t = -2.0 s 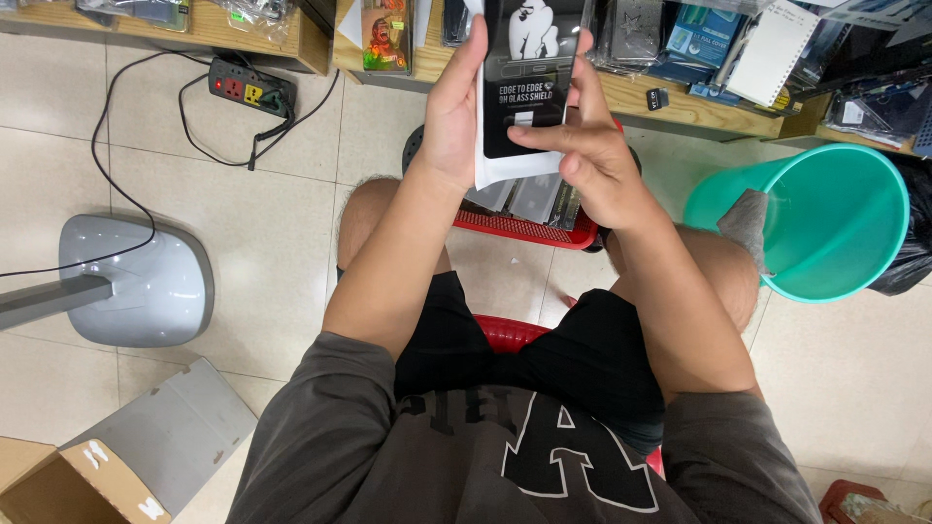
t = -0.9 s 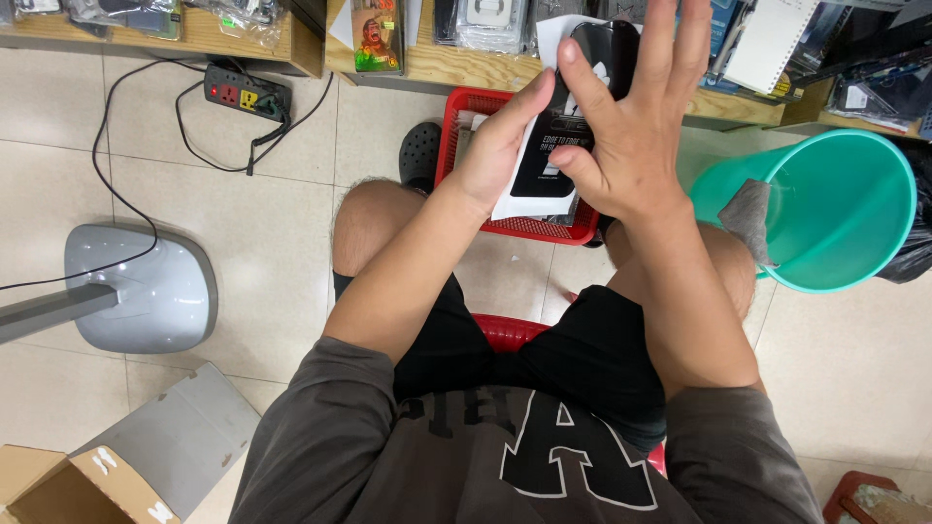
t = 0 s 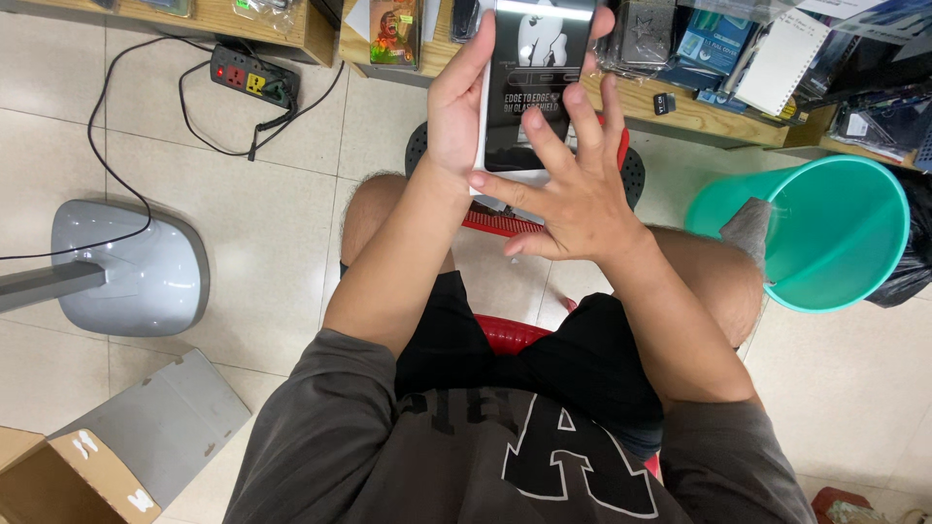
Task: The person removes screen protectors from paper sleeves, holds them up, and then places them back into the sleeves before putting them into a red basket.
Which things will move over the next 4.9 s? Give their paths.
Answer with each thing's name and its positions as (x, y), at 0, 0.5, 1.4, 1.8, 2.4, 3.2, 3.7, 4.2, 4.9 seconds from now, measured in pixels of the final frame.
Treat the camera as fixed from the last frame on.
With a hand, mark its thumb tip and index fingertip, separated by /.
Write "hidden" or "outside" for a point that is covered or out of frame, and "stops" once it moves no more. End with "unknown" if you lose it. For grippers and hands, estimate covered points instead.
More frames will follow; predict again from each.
black glass screen protector: (536, 73) (545, 81) (533, 68) (578, 97) (602, 124) (655, 67) (723, 101) (728, 98) (624, 147)
white paper sleeve: (513, 90) (522, 102) (513, 92) (553, 108) (576, 126) (617, 95) (567, 98) (597, 151) (601, 148)
left hand: (490, 17)/(590, 11) (507, 25)/(581, 23) (480, 18)/outside (538, 49)/(607, 50) (586, 91)/(633, 72) (628, 113)/(649, 53) (560, 54)/(587, 56) (588, 99)/(622, 119) (587, 93)/(631, 110)
right hand: (512, 259)/(475, 177) (519, 217)/(511, 127) (572, 200)/(555, 105) (561, 215)/(540, 115) (608, 169)/(641, 58) (641, 99)/(692, 15) (826, 68)/(772, 13) (835, 63)/(769, 7) (715, 73)/(657, 40)

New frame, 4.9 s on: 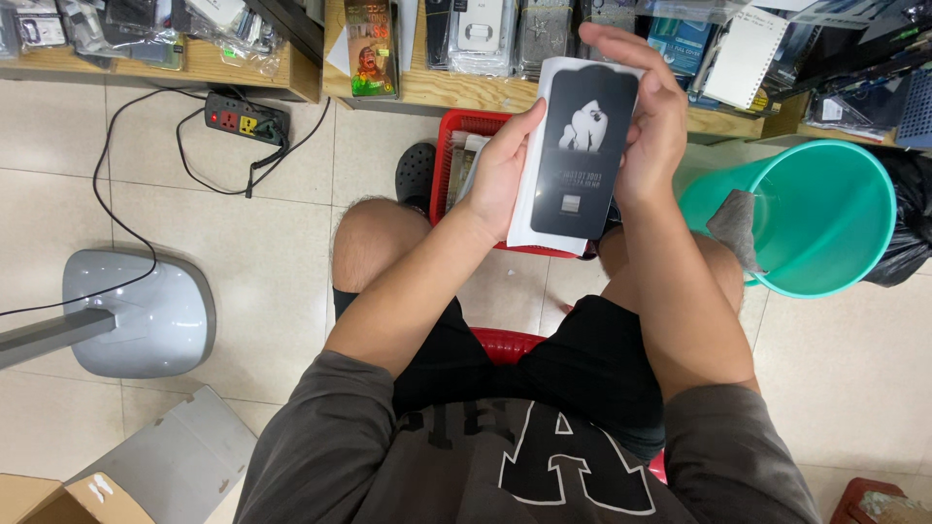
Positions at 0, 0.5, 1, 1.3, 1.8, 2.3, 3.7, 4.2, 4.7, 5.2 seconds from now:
black glass screen protector: (584, 151) (562, 163) (500, 85) (503, 93) (549, 141) (522, 108) (589, 94) (626, 86) (609, 99) (624, 110)
white paper sleeve: (565, 154) (550, 142) (486, 97) (495, 99) (546, 128) (511, 100) (467, 79) (502, 87) (521, 99) (521, 100)
left hand: (545, 104)/(589, 116) (521, 81)/(591, 93) (445, 38)/(547, 34) (468, 62)/(567, 30) (526, 99)/(582, 109) (485, 72)/(554, 44) (459, 55)/(464, 15) (472, 52)/(503, 60) (496, 63)/(519, 76) (499, 65)/(520, 84)
right hand: (652, 75)/(599, 50) (631, 68)/(623, 39) (494, 183)/(511, 123) (499, 190)/(511, 131) (577, 147)/(589, 49) (553, 124)/(588, 61) (639, 80)/(552, 62) (683, 82)/(579, 48) (673, 84)/(591, 71) (680, 107)/(610, 90)

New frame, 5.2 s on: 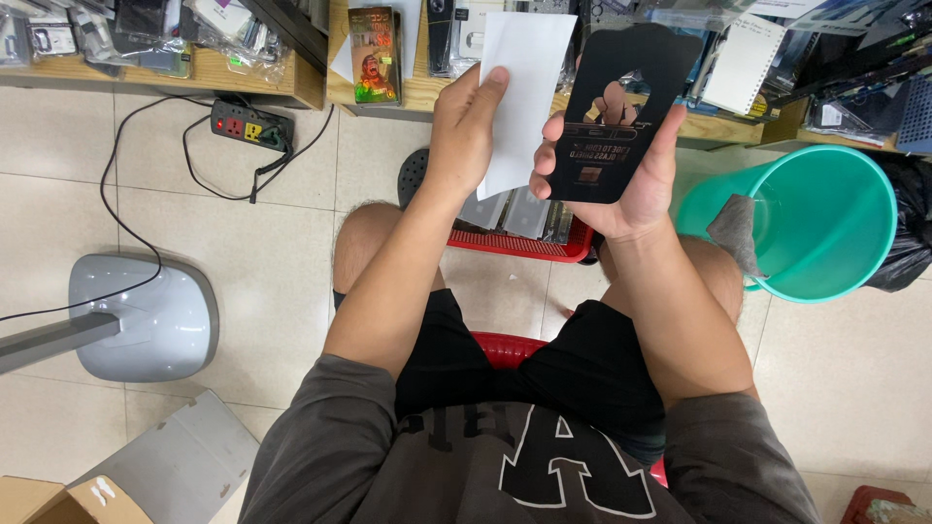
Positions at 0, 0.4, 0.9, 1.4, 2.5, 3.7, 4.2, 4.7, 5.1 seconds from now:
black glass screen protector: (622, 114) (618, 90) (626, 76) (622, 73) (581, 79) (684, 79) (629, 48) hidden hidden
white paper sleeve: (521, 105) (521, 99) (525, 103) (528, 115) (513, 109) (554, 182) (568, 180) (557, 168) (538, 159)
left hand: (499, 70)/(520, 89) (496, 67)/(520, 77) (509, 73)/(522, 87) (530, 90)/(517, 111) (516, 86)/(503, 112) (570, 178)/(559, 163) (568, 144)/(565, 154) (568, 136)/(552, 150) (558, 119)/(549, 134)
right hand: (677, 110)/(609, 94) (679, 88)/(609, 57) (573, 93)/(669, 39) (573, 94)/(663, 48) (663, 60)/(575, 49) (760, 65)/(699, 18) (671, 81)/(629, 18) (639, 91)/(581, 92) (618, 108)/(576, 103)

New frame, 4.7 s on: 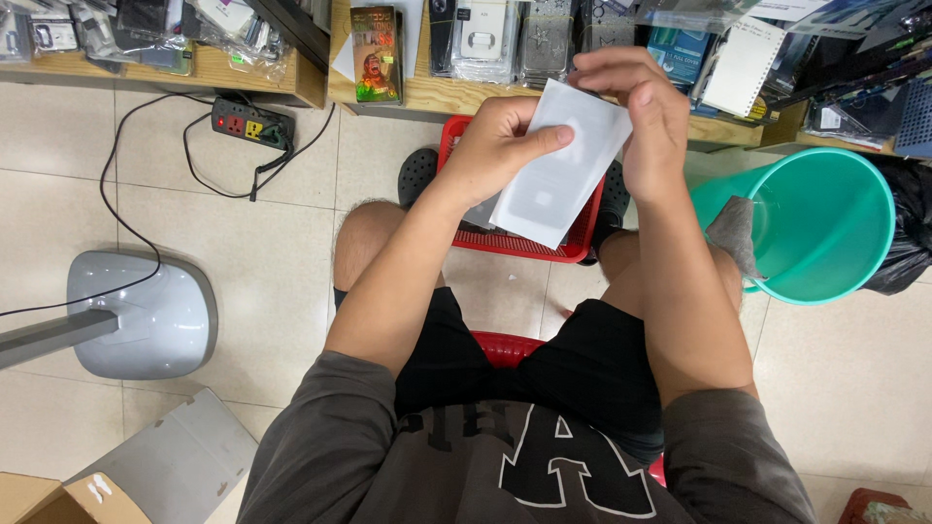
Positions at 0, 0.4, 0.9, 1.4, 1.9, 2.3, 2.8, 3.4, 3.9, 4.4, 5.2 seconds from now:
white paper sleeve: (562, 163) (546, 153) (538, 144) (540, 117) (506, 182) (533, 200) stops
white paper sleeve with screen protector: hidden hidden hidden hidden hidden hidden hidden (540, 202) (551, 191) (524, 38) (505, 90)
left hand: (572, 133)/(556, 147) (562, 116)/(553, 131) (554, 104)/(548, 121) (537, 81)/(539, 83) (479, 62)/(472, 39) (490, 59)/(489, 35) (498, 65)/(497, 46) (505, 67)/(507, 48) (498, 68)/(502, 50) (500, 61)/(494, 25) (491, 74)/(516, 53)
right hand: (644, 88)/(586, 89) (623, 105)/(581, 101) (617, 87)/(582, 102) (567, 97)/(577, 71) (529, 168)/(533, 165) (518, 191)/(529, 184) (502, 194)/(506, 188) (532, 225)/(546, 227) (566, 194)/(561, 198) (566, 82)/(570, 86) (498, 172)/(499, 160)

